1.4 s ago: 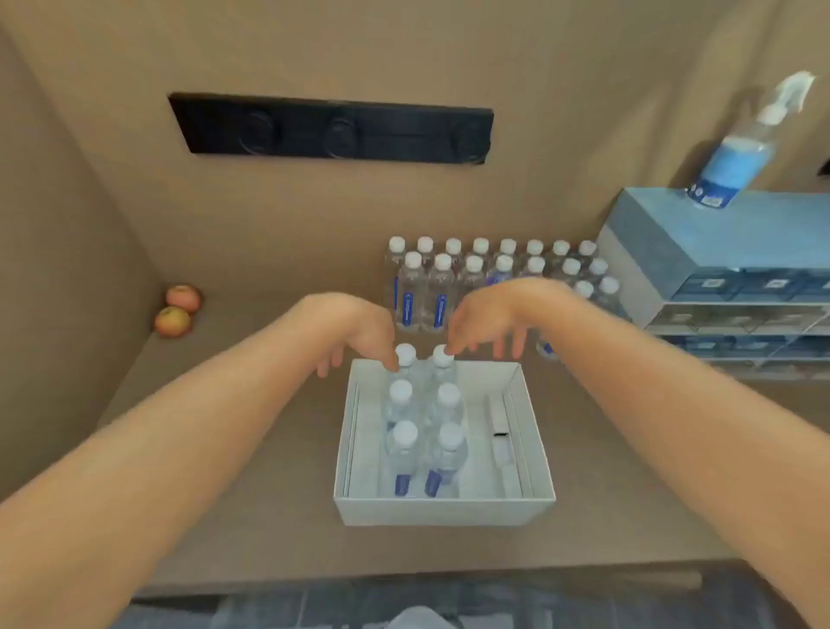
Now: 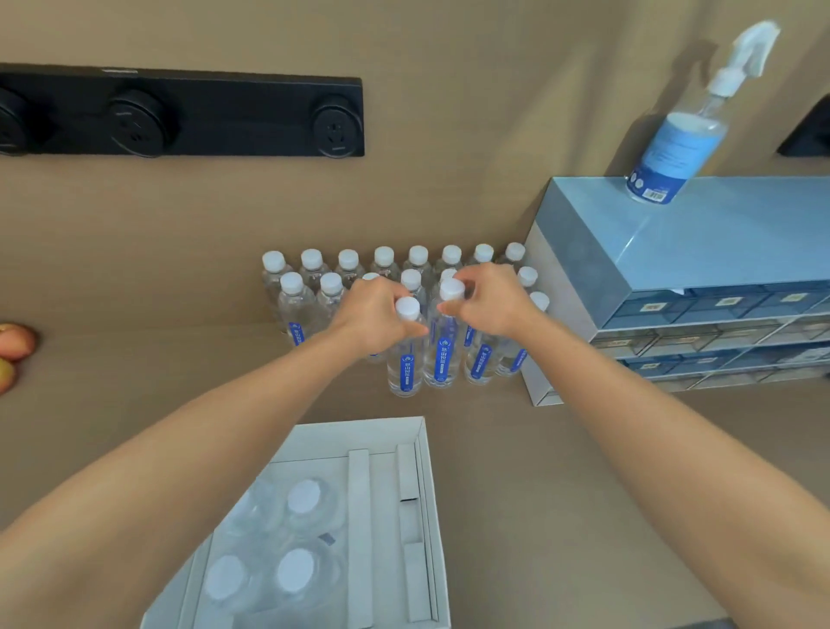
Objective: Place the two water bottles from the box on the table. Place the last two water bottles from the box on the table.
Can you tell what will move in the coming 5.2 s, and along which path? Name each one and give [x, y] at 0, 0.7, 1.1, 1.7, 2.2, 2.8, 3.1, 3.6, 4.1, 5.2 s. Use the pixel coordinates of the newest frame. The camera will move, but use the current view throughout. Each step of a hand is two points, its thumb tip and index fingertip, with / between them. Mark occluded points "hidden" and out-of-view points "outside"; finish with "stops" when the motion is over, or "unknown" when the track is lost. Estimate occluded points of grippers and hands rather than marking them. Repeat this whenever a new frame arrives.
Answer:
clear water bottle with blue label: [445, 337] [448, 346] [437, 365] stops
clear water bottle with blue label: [250, 510] [250, 510] [250, 510] [238, 511] [285, 363] [325, 365] stops
clear water bottle with blue label: [311, 506] [311, 506] [311, 506] [312, 494] [347, 350] [368, 350] [365, 355] [364, 357] [353, 360] [353, 360]
clear water bottle with blue label: [237, 584] [237, 584] [237, 584] [237, 584] [237, 584] [237, 584] [237, 584] [237, 584] [237, 584] [219, 348]
clear water bottle with blue label: [306, 577] [306, 577] [306, 577] [306, 577] [306, 577] [306, 577] [306, 577] [306, 577] [306, 577] [272, 333]
left hand: [428, 332]/[403, 326] [430, 339]/[418, 323] [373, 369]/[369, 331] [225, 532]/[221, 503] [278, 326]/[268, 313] [322, 347]/[308, 343] [326, 341]/[314, 338] [321, 334]/[320, 331] [272, 458]/[271, 444] [189, 327]/[185, 317]
right hand: [440, 307]/[462, 308] [450, 325]/[463, 318] [433, 338]/[431, 312] [290, 505]/[307, 480] [329, 300]/[349, 292] [366, 316]/[374, 315] [366, 320]/[371, 321] [362, 325]/[369, 321] [322, 454]/[337, 441] [260, 304]/[277, 295]

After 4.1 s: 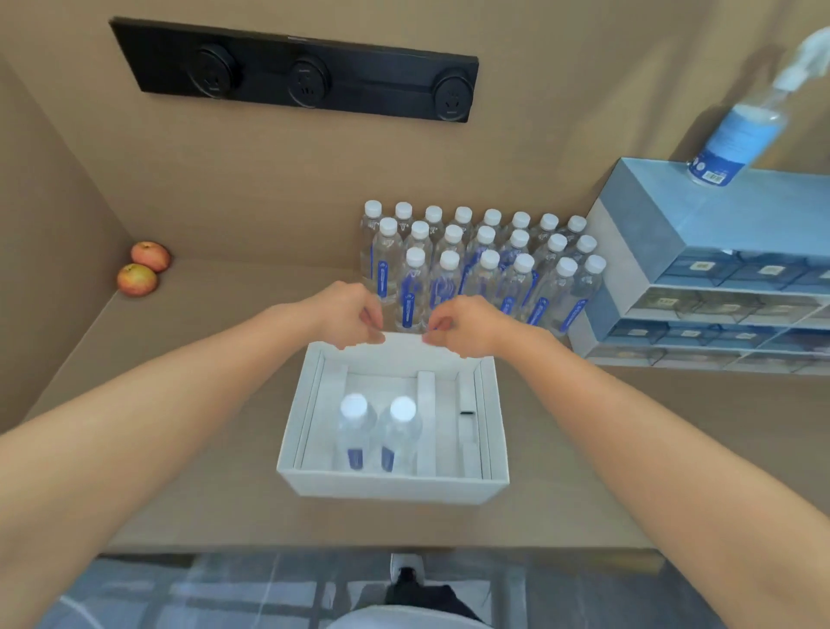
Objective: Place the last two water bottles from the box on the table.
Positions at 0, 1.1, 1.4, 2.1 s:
clear water bottle with blue label: [355, 434] [344, 256] [346, 278] [348, 286]
clear water bottle with blue label: [398, 437] [386, 249] [381, 276] [379, 289]
left hand: [384, 337]/[380, 331] [340, 228]/[334, 222] [345, 255]/[342, 249] [345, 259]/[349, 255]
right hand: [424, 336]/[430, 334] [392, 217]/[402, 214] [387, 249]/[388, 244] [387, 262]/[385, 258]

